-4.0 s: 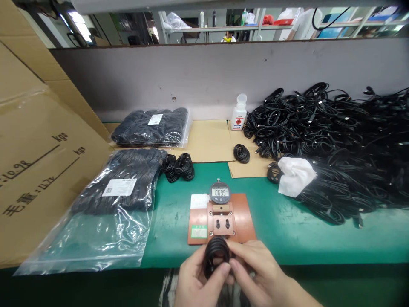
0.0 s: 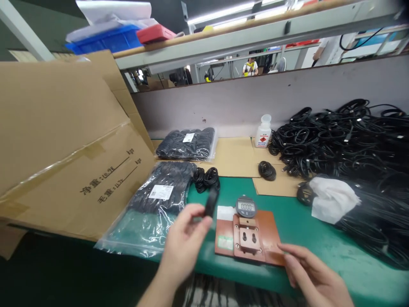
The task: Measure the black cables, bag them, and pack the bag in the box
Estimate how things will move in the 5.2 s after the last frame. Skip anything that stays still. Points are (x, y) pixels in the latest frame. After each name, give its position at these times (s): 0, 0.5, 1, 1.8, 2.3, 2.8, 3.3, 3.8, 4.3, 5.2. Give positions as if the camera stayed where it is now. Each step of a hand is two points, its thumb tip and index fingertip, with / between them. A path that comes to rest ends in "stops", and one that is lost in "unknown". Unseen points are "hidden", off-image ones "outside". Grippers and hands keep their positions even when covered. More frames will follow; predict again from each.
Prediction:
coiled black cable: (211, 204) (195, 176) (198, 173) stops
coiled black cable: (267, 171) (267, 171) (267, 171) (214, 265) (226, 270) (237, 278) (251, 280) (249, 290) outside outside
left hand: (209, 215)/(209, 214) (197, 180)/(197, 174) (209, 224)/(211, 221) (211, 275)/(221, 252) (227, 275)/(224, 256) (251, 295)/(225, 255) (247, 279)/(246, 266) (248, 284)/(247, 284) outside/(254, 306) outside

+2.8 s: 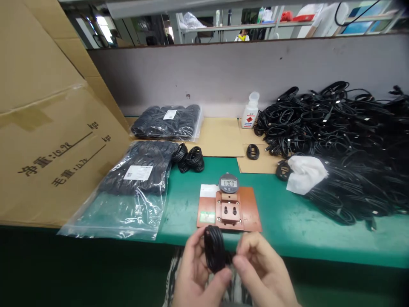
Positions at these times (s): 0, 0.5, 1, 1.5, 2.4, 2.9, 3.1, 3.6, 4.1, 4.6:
coiled black cable: (215, 249) (228, 250) (226, 258) (233, 279) (241, 282) (242, 285) (241, 283) (247, 285) (244, 286) (237, 265)
left hand: (227, 262)/(205, 230) (225, 249)/(225, 238) (226, 253)/(225, 253) (241, 273)/(230, 270) (251, 279)/(256, 281) (242, 275)/(241, 298) (248, 276)/(241, 291) (244, 274)/(248, 298) (243, 271)/(247, 291) (231, 254)/(229, 270)
right hand: (237, 256)/(241, 268) (237, 249)/(236, 262) (237, 263)/(241, 278) (235, 265)/(230, 267) (242, 262)/(240, 274) (237, 257)/(241, 273) (235, 261)/(242, 273) (239, 249)/(245, 268) (245, 264)/(233, 258) (239, 247)/(228, 236)

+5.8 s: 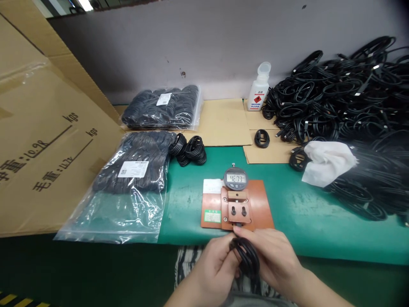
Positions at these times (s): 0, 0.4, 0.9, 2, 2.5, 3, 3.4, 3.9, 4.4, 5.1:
coiled black cable: (245, 258) (246, 257) (246, 257) (245, 261) (244, 258) (243, 252) (243, 252) (242, 247) (244, 245) (245, 244)
left hand: (240, 248)/(241, 265) (240, 247)/(239, 264) (241, 246)/(238, 267) (244, 257)/(234, 273) (242, 252)/(233, 271) (242, 247)/(234, 272) (243, 245)/(235, 267) (240, 242)/(234, 266) (245, 237)/(249, 265) (247, 238)/(241, 260)
right hand: (250, 243)/(236, 229) (250, 244)/(236, 230) (251, 244)/(236, 231) (250, 248)/(237, 236) (249, 247)/(236, 235) (248, 243)/(235, 241) (249, 243)/(236, 229) (248, 242)/(235, 228) stops

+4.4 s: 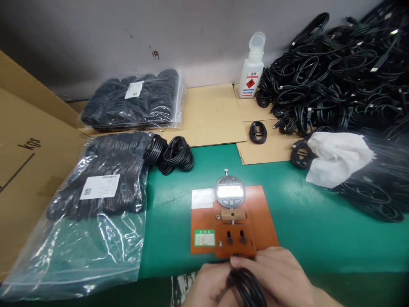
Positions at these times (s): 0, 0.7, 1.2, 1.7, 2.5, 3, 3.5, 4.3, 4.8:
coiled black cable: (246, 287) (247, 286) (247, 287) outside outside outside outside outside outside
left hand: (247, 286)/outside (250, 282)/(244, 304) (253, 281)/outside outside outside outside outside outside outside/(225, 260)
right hand: (250, 282)/(232, 258) (250, 283)/(233, 258) (250, 276)/(234, 261) (272, 299)/(254, 295) outside outside outside outside/(256, 302) outside

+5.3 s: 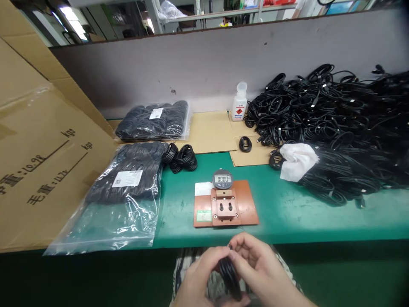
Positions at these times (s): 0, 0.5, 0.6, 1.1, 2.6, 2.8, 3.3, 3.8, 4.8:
coiled black cable: (229, 275) (229, 265) (228, 265) (222, 251) (217, 232) (218, 229) stops
left hand: (247, 296)/(233, 256) (240, 294)/(228, 241) (240, 296)/(227, 238) (235, 282)/(220, 227) (230, 261)/(216, 210) (230, 257)/(217, 209) (231, 254)/(217, 211) (235, 246)/(218, 211) (234, 246)/(219, 211)
right hand: (223, 253)/(229, 257) (231, 240)/(235, 247) (233, 240)/(235, 244) (240, 246)/(226, 238) (235, 232)/(225, 223) stops

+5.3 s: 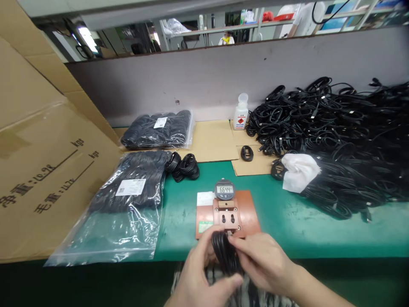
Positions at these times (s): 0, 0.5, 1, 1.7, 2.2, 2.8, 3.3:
coiled black cable: (226, 253) (234, 293) (211, 269) (168, 191) (176, 194) (173, 195) (167, 201)
coiled black cable: (247, 153) (247, 153) (247, 153) (247, 153) (247, 153) (244, 152) (227, 259)
left hand: (239, 278)/(223, 230) outside/(232, 256) (214, 272)/(198, 222) (173, 194)/(165, 183) (178, 199)/(175, 190) (174, 200)/(172, 192) (200, 256)/(205, 236)
right hand: (244, 253)/(230, 241) (242, 279)/(236, 277) (265, 248)/(262, 247) (266, 236)/(262, 235) (264, 234)/(262, 238) (237, 155)/(240, 155) (252, 262)/(244, 269)

